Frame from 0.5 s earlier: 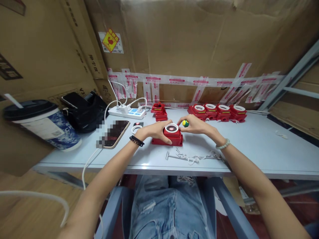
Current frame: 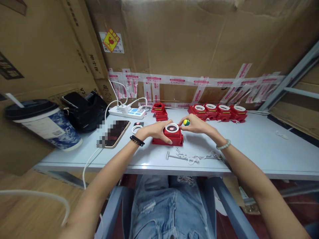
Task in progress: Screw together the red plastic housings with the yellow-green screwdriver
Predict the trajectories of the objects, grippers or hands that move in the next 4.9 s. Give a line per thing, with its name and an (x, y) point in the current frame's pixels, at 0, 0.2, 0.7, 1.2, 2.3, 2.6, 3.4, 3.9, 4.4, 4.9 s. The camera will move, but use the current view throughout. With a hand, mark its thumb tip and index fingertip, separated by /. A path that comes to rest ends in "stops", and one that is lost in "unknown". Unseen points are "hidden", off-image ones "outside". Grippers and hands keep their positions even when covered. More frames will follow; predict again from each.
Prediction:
yellow-green screwdriver: (186, 123) (185, 123) (188, 128) (187, 137) (199, 115) (198, 115) (193, 117) (193, 116) (192, 117) (189, 116)
left hand: (171, 143)/(172, 130) (171, 144)/(173, 129) (172, 144)/(173, 128) (172, 144)/(172, 129) (172, 121)/(167, 117) (173, 128)/(177, 117) (176, 128)/(168, 119) (172, 139)/(172, 125) stops
right hand: (182, 128)/(179, 128) (181, 128)/(179, 128) (188, 135)/(189, 135) (189, 146)/(189, 147) (198, 105)/(200, 100) (196, 104)/(198, 100) (198, 99)/(200, 101) (198, 98)/(200, 100) (198, 98)/(200, 101) (181, 101)/(191, 105)

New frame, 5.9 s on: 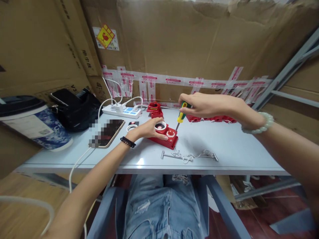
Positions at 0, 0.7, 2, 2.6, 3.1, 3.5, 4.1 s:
yellow-green screwdriver: (181, 116) (180, 114) (182, 115) (184, 116) (183, 115) (182, 113) (191, 115)
right hand: (177, 116)/(185, 110) (178, 107)/(179, 105) (182, 107)/(179, 100) (180, 103)/(184, 101) (184, 99)/(183, 98) (181, 99)/(181, 99) (183, 95)/(180, 95)

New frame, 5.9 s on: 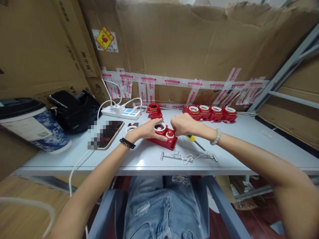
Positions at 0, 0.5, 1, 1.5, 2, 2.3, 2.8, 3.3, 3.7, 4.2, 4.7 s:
yellow-green screwdriver: hidden (198, 151) (184, 115) (184, 116) (182, 119) (179, 119) (180, 118) (178, 116) (179, 116) (178, 116) (180, 114)

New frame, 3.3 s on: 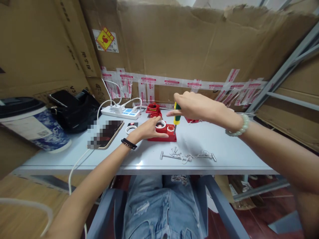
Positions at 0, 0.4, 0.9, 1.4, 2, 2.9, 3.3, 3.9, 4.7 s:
yellow-green screwdriver: (177, 116) (178, 116) (177, 116) (179, 114) (181, 118) (179, 114) (193, 119) (193, 140) (195, 139)
right hand: (169, 112)/(176, 109) (175, 113)/(177, 110) (174, 107)/(176, 107) (177, 109)/(174, 106) (173, 107)/(175, 98) (175, 107)/(175, 100) (176, 104)/(177, 105) (174, 132)/(177, 135) unknown

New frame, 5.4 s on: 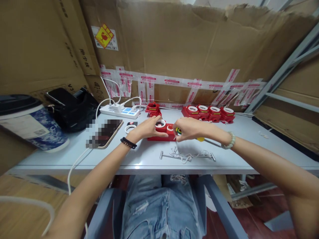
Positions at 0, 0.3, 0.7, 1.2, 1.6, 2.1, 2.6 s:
yellow-green screwdriver: (198, 138) (198, 146) (191, 134) (194, 133) (192, 133) (190, 134) (190, 130)
red housing cover with white rings: (163, 128) (164, 128) (164, 126) (167, 121) (166, 121) (164, 124) (163, 120)
left hand: (167, 136)/(162, 124) (168, 135)/(163, 123) (168, 133)/(162, 122) (164, 120)/(164, 111) (163, 133)/(165, 118) (158, 131)/(163, 123) (158, 126)/(164, 116)
right hand: (178, 138)/(178, 137) (176, 144)/(180, 144) (169, 136)/(169, 122) (174, 130)/(173, 117) (171, 128)/(171, 119) (169, 130)/(170, 125) (168, 126)/(169, 118)

